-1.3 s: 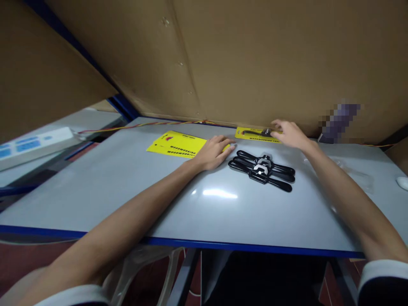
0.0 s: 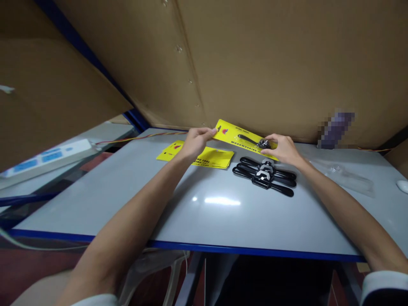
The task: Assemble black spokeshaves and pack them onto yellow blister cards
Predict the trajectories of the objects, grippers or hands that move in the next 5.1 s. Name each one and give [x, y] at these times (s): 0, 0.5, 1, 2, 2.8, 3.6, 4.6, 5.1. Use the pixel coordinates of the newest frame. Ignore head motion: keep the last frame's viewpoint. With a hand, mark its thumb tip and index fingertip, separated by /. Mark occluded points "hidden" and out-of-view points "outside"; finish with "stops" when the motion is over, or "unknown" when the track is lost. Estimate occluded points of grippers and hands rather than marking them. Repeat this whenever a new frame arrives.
yellow backing card: [247, 139] [199, 134] [201, 151] stops
clear plastic blister: [260, 143] [282, 131] [330, 168] [335, 173] [332, 168] stops
black spokeshave: [263, 144] [268, 159] stops
left hand: [219, 130]/[216, 137] [162, 131]/[165, 138] [219, 149]/[220, 141] [262, 184]/[261, 159] [259, 180]/[263, 159] [258, 181]/[255, 179] stops
right hand: [261, 151]/[263, 140] [287, 142]/[288, 128] [327, 170]/[325, 159] [307, 165]/[313, 152] [264, 173]/[269, 176] [270, 184]/[268, 188] [265, 190]/[269, 196] [268, 188]/[272, 195]

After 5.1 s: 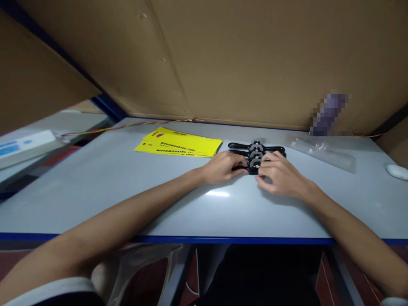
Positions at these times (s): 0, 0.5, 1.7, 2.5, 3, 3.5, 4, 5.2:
black cap iron plate: hidden hidden [258, 168] [268, 191] stops
left hand: [246, 170]/[245, 169] [246, 170]/[244, 169] [247, 171]/[245, 170] [246, 170]/[248, 168] [247, 169]/[248, 170] [248, 167]/[248, 172] [246, 168]/[254, 164] [245, 170]/[252, 166]
right hand: [256, 177]/[261, 184] [259, 180]/[269, 184] [257, 170]/[255, 171] [270, 154]/[265, 150] [256, 157]/[253, 158] [259, 163]/[251, 161] [262, 167]/[261, 163] [265, 170]/[260, 165]

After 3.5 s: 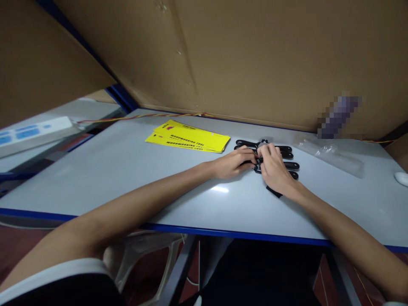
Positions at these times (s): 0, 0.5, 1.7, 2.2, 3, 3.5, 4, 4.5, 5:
left hand: [255, 165]/[254, 169] [253, 166]/[260, 162] stops
right hand: [266, 162]/[259, 159] [269, 166]/[269, 162] [272, 169]/[268, 164] [273, 166]/[272, 162] [274, 163]/[274, 161] [272, 166]/[270, 162] [270, 163]/[270, 162] [271, 159]/[262, 154] [267, 158]/[262, 158]

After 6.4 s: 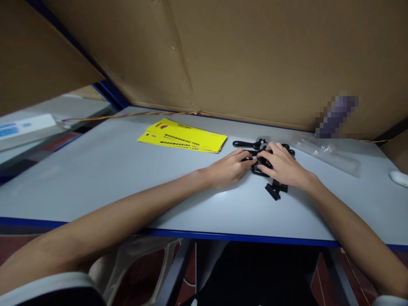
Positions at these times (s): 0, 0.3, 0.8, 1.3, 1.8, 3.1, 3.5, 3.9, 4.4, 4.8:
left hand: [249, 166]/[259, 164] [249, 166]/[258, 163] [250, 167]/[256, 162] [252, 169]/[254, 154] stops
right hand: [259, 165]/[257, 161] [261, 168]/[261, 166] [265, 165]/[262, 165] [272, 151]/[268, 147] [266, 149]/[265, 150] [267, 149]/[261, 151] [265, 150]/[261, 152] [265, 148]/[262, 149] [263, 150]/[262, 150] [265, 151]/[261, 154]

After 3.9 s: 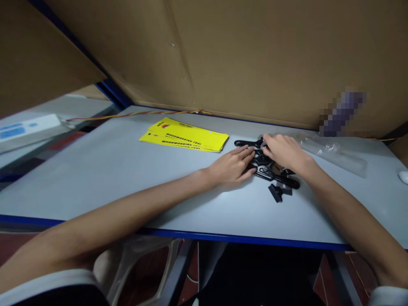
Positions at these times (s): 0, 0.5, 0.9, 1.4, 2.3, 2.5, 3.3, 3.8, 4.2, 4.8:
left hand: [256, 170]/[256, 155] [254, 169]/[255, 155] [254, 169]/[255, 155] [254, 165]/[256, 155] [253, 159]/[252, 149] [252, 159]/[252, 150] [254, 159]/[255, 150] [259, 159]/[257, 147] [259, 160]/[257, 148] [260, 166]/[259, 150]
right hand: [268, 148]/[264, 148] [266, 150]/[264, 150] [268, 151]/[264, 154] [269, 148]/[265, 152] [266, 151]/[261, 143] [269, 146]/[264, 141] [266, 142]/[268, 141] [269, 143]/[264, 143] [265, 143]/[268, 144] [269, 145]/[267, 146]

